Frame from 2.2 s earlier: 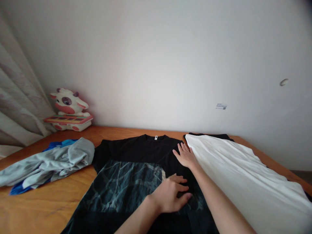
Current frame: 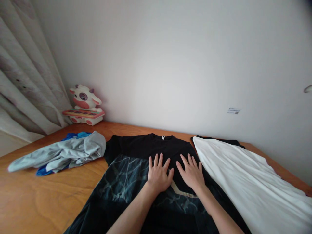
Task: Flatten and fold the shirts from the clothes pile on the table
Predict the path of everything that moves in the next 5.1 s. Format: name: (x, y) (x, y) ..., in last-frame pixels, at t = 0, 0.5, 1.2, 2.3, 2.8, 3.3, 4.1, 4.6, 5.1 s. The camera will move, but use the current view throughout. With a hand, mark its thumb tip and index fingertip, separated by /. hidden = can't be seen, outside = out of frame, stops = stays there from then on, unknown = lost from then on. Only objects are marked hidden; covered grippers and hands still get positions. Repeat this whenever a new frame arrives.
left hand: (173, 170)/(170, 159) (172, 169)/(169, 158) (139, 142)/(148, 141) (125, 144)/(130, 137) (151, 154)/(146, 149) (155, 158)/(149, 159) (155, 160)/(159, 152) (153, 164)/(160, 164) (149, 155)/(152, 155)
right hand: (178, 164)/(182, 155) (176, 159)/(181, 153) (177, 161)/(182, 154) (177, 161)/(182, 155) (177, 161)/(181, 155) (177, 161)/(181, 155) (177, 161)/(182, 155) (177, 161)/(181, 155) (172, 162)/(171, 159)

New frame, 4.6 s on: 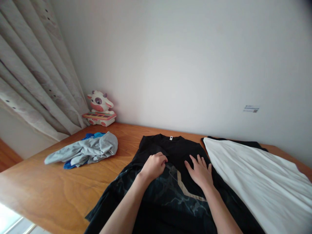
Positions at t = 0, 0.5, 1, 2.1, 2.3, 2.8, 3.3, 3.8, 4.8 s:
left hand: (161, 163)/(168, 164) (157, 155)/(160, 154) (157, 159)/(158, 155) (156, 147)/(152, 142) (154, 144)/(151, 139) (166, 153)/(161, 145) (172, 158)/(167, 147) (157, 148)/(152, 141) (171, 157)/(166, 148)
right hand: (186, 162)/(191, 156) (180, 163)/(179, 160) (171, 169)/(168, 160) (173, 168)/(168, 155) (173, 168)/(169, 155) (180, 164)/(176, 157) (175, 165)/(176, 157) (172, 167)/(169, 160) (180, 163)/(184, 155)

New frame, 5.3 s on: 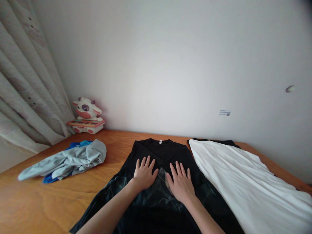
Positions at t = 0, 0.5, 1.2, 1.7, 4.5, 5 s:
black patterned T-shirt: (157, 189) (157, 184) (157, 178) (156, 181) (156, 181) (150, 202)
left hand: (157, 169)/(155, 159) (156, 167)/(153, 157) (154, 158)/(152, 151) (153, 180)/(152, 167) unknown

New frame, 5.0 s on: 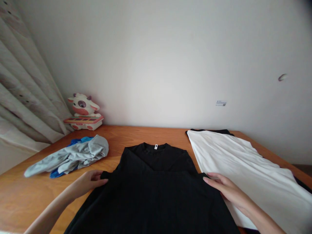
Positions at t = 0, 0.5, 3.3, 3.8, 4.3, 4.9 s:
left hand: (110, 180)/(99, 182) (107, 154)/(104, 152) (105, 187)/(107, 179) (156, 160)/(155, 154) (139, 156)/(136, 148) (129, 153)/(130, 149)
right hand: (205, 177)/(203, 177) (211, 167)/(208, 160) (196, 193)/(192, 185) (158, 159)/(157, 152) (166, 156)/(172, 148) (183, 155)/(185, 149)

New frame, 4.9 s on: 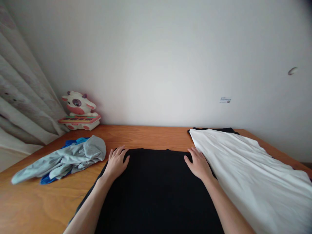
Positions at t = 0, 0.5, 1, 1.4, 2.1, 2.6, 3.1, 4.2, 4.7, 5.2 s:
left hand: (128, 155)/(129, 150) (151, 174)/(152, 162) (147, 174)/(152, 171) (143, 174)/(149, 170) (143, 173)/(150, 167) (143, 171)/(148, 167) (143, 172)/(149, 168) (145, 172)/(149, 166) (143, 166)/(146, 158) (145, 168)/(146, 161)
right hand: (186, 156)/(188, 150) (177, 162)/(173, 159) (174, 169)/(169, 167) (172, 170)/(169, 168) (174, 173)/(167, 168) (176, 169)/(171, 165) (174, 168)/(170, 162) (171, 170)/(168, 168) (169, 171)/(168, 171) (166, 179)/(169, 164)

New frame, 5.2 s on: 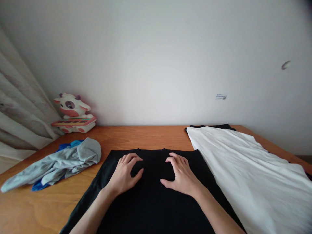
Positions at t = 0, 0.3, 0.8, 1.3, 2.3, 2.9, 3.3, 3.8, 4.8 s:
black patterned T-shirt: (154, 190) (154, 190) (154, 190) (154, 190) (156, 191) (157, 193) (157, 194) (156, 196) (156, 197)
left hand: (141, 169)/(142, 162) (142, 172)/(143, 167) (142, 171)/(144, 165) (126, 160)/(123, 154) (125, 160)/(126, 156) stops
right hand: (163, 179)/(166, 163) (164, 168)/(165, 167) (165, 167)/(166, 161) (176, 160)/(177, 155) (185, 161)/(186, 158) (186, 162)/(188, 161) stops

